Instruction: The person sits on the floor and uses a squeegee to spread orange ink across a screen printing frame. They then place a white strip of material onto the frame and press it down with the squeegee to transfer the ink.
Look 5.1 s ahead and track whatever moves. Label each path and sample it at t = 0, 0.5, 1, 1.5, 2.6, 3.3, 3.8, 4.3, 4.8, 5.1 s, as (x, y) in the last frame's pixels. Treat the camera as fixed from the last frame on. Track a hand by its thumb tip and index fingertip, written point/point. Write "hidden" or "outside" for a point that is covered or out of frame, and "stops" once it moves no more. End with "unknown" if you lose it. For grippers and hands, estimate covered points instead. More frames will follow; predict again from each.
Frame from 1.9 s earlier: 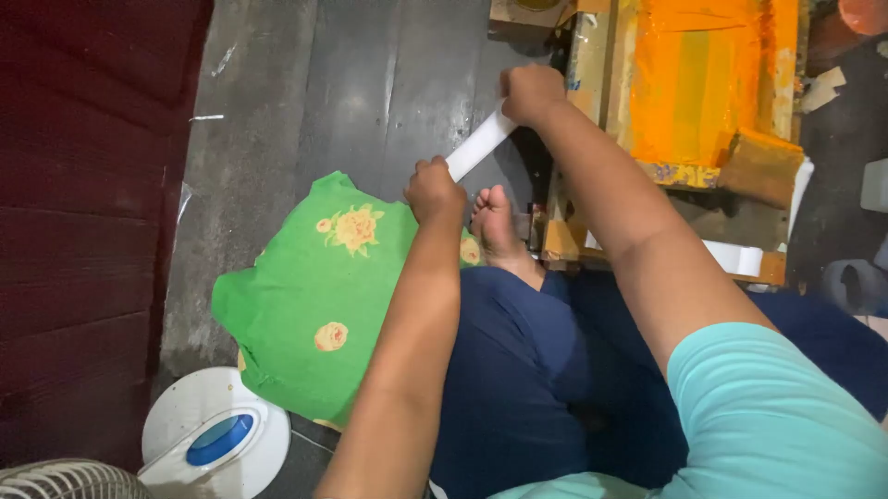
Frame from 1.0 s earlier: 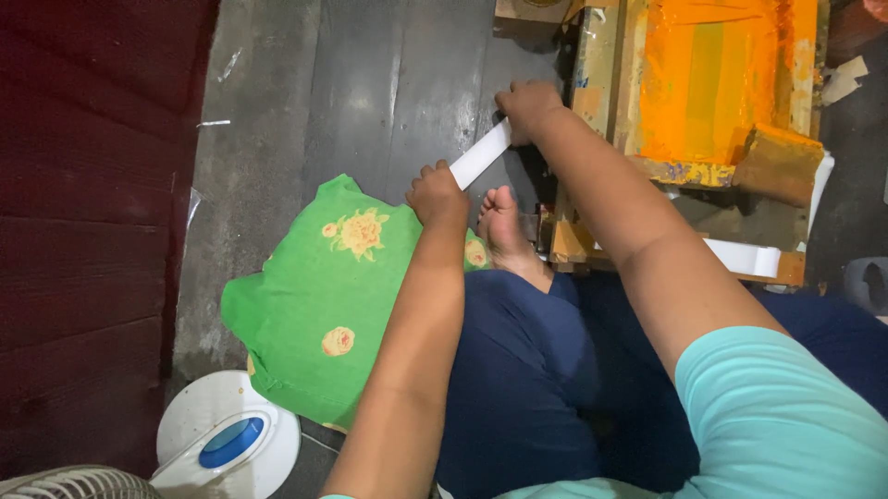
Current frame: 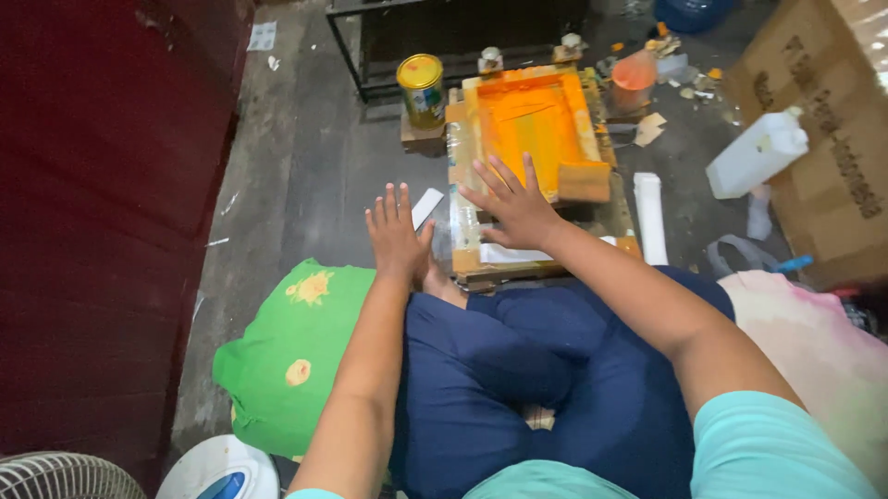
translucent white strip: hidden hidden hidden (534, 252) (530, 246) (534, 224) (524, 214) (531, 205) (527, 202) (544, 210)
left hand: (432, 223)/(403, 188) (517, 270)/(504, 216) (501, 269)/(499, 239) (503, 265)/(501, 243) (497, 255)/(496, 236) (492, 220)/(488, 217) (476, 215)/(475, 213) (470, 213)/(470, 212) (464, 210)/(463, 217) (474, 213)/(470, 221)
right hand: (484, 232)/(458, 192) (556, 247)/(564, 194) (569, 271)/(560, 242) (571, 262)/(559, 241) (577, 259)/(564, 238) (580, 237)/(577, 226) (568, 204)/(565, 197) (595, 177)/(579, 171) (591, 182)/(577, 174) (562, 203)/(553, 192)

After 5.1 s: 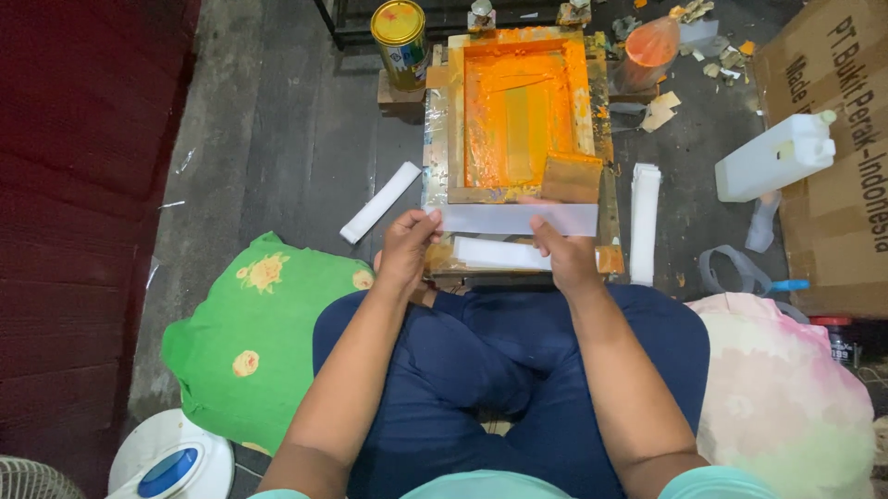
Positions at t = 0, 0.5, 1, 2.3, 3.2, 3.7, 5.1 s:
translucent white strip: (516, 219) (547, 252) (540, 242) (487, 217) (475, 210) (472, 206) (467, 204)
left hand: (439, 212)/(434, 221) (479, 235)/(471, 240) (479, 235)/(469, 245) (417, 206)/(413, 216) (403, 200)/(403, 211) (398, 199)/(400, 207) (421, 210)/(437, 187)
right hand: (535, 217)/(527, 200) (483, 238)/(477, 225) (490, 234)/(482, 223) (528, 209)/(519, 197) (543, 204)/(530, 186) (542, 206)/(540, 190) (538, 207)/(539, 200)

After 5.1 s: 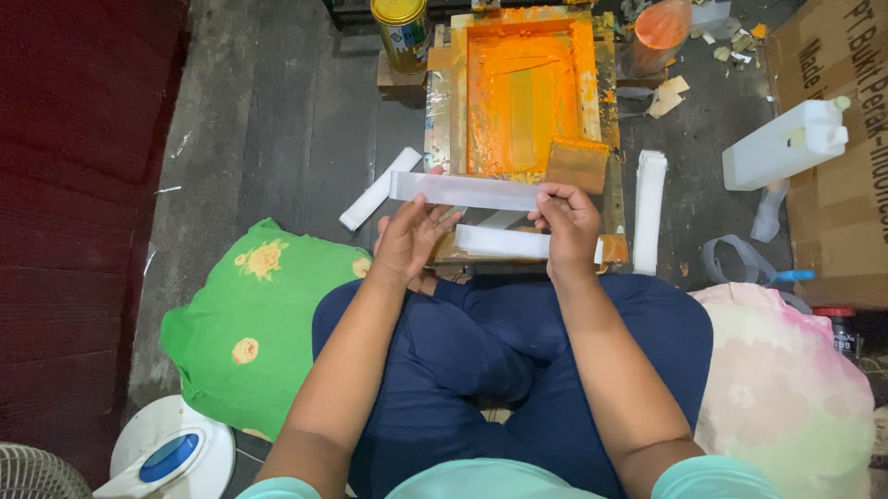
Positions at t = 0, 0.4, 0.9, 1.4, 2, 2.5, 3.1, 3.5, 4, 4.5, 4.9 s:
translucent white strip: (469, 191) (441, 210) (425, 225) (435, 223) (453, 219) (468, 216) (479, 214) (493, 212) (504, 211) (515, 211) (523, 203)
left hand: (422, 197)/(438, 173) (473, 208)/(491, 178) (491, 220)/(503, 204) (483, 215)/(492, 211) (480, 218)/(485, 200) (480, 220)/(485, 198) (481, 222)/(484, 196) (481, 222)/(484, 196) (481, 223)/(483, 195) (481, 223)/(484, 193) (472, 214)/(474, 183)
right hand: (542, 195)/(543, 188) (517, 205)/(523, 200) (491, 224)/(496, 222) (496, 223)/(498, 219) (515, 209)/(521, 208) (531, 201)/(538, 203) (550, 196)/(555, 198) (569, 193)/(570, 196) (587, 191)/(584, 195) (602, 194)/(596, 198) (606, 194)/(601, 196)

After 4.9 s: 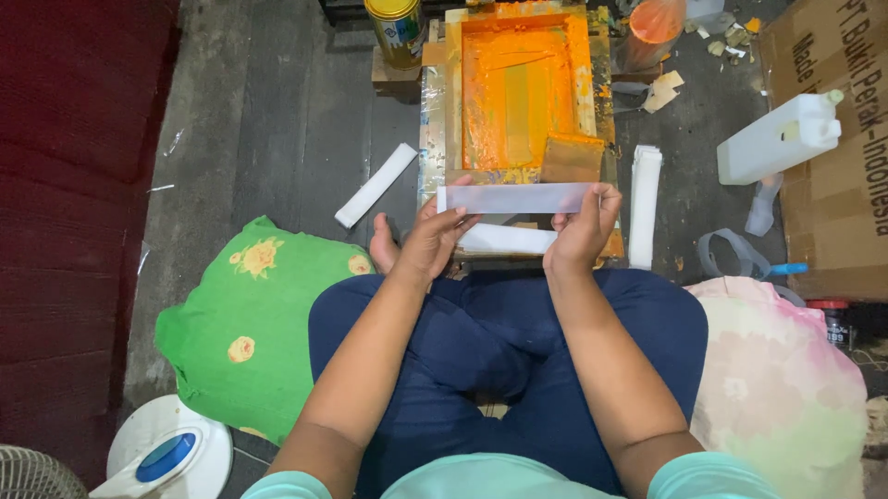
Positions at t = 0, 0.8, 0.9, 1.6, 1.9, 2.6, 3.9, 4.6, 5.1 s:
translucent white strip: (518, 198) (516, 193) (516, 193) (513, 191) (511, 190) (509, 199) (525, 200) (548, 223) (543, 214)
left hand: (467, 209)/(468, 179) (445, 198)/(444, 177) (444, 197)/(442, 178) (440, 196)/(439, 187) (439, 195)/(437, 191) (441, 198)/(439, 170) (450, 193)/(457, 193) (485, 215)/(484, 217) (480, 208)/(478, 215)
right hand: (600, 189)/(596, 191) (591, 189)/(590, 187) (588, 190)/(590, 187) (580, 195)/(583, 190) (583, 193)/(584, 190) (559, 206)/(589, 186) (517, 203)/(510, 183) (489, 216)/(485, 209) (506, 206)/(501, 189)

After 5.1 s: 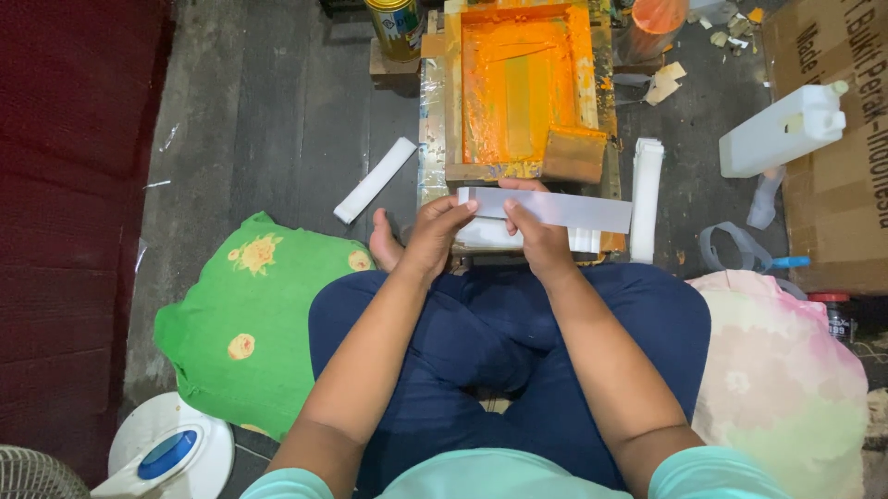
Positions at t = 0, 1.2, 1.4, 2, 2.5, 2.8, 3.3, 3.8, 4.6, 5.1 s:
translucent white strip: (545, 208) (484, 186) (477, 183) (471, 179) (456, 189) (441, 210) (433, 213) (470, 194) (501, 179) (505, 182)
left hand: (481, 202)/(479, 209) (417, 179)/(415, 181) (411, 177)/(410, 177) (405, 174)/(405, 175) (465, 189)/(461, 202) (492, 211)/(503, 187) (493, 208)/(509, 191) (464, 188)/(488, 183) (435, 174)/(443, 159) (445, 178)/(441, 163)
right hand: (507, 200)/(502, 183) (537, 186)/(532, 170) (539, 183)/(534, 168) (546, 183)/(540, 167) (525, 196)/(528, 187) (511, 205)/(519, 203) (495, 215)/(499, 214) (540, 188)/(542, 187) (572, 181)/(572, 181) (575, 179)/(575, 180)

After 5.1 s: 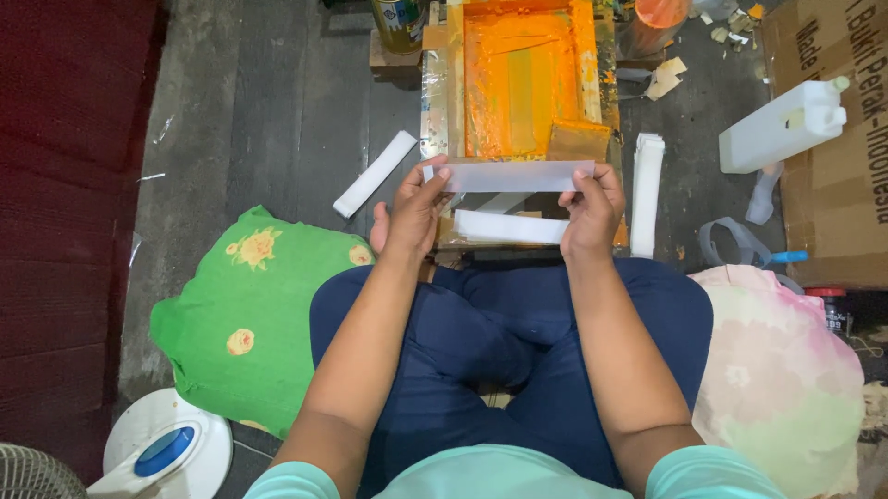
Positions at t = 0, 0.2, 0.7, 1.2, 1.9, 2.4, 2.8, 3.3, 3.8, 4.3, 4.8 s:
translucent white strip: (509, 176) (509, 175) (510, 167) (528, 167) (537, 193) (516, 215) (503, 231) (505, 240) (516, 157) (522, 132) (522, 134)
orange-inked wooden screen frame: (523, 79) (523, 79) (523, 79) (523, 79) (523, 79) (523, 79) (523, 83) (524, 72) (533, 18) (527, 20) (531, 33)
wooden squeegee: (579, 143) (579, 143) (579, 143) (579, 143) (579, 143) (579, 143) (578, 154) (587, 129) (632, 17) (621, 19) (610, 46)
left hand: (449, 171)/(445, 156) (449, 170)/(445, 159) (449, 171)/(444, 162) (467, 185)/(461, 177) (496, 247)/(504, 227) (489, 254)/(496, 231) (482, 258)/(487, 235) (483, 263)/(492, 243) (510, 183)/(506, 161) (535, 211)/(525, 180) (536, 210)/(530, 172)
right hand: (580, 173)/(579, 174) (579, 172)/(578, 172) (565, 171)/(570, 166) (581, 160)/(586, 161) (573, 160)/(589, 140) (546, 195)/(561, 143) (547, 179)/(560, 138) (553, 145)/(573, 126) (574, 53)/(599, 15) (571, 59)/(597, 19) (566, 91)/(592, 53)

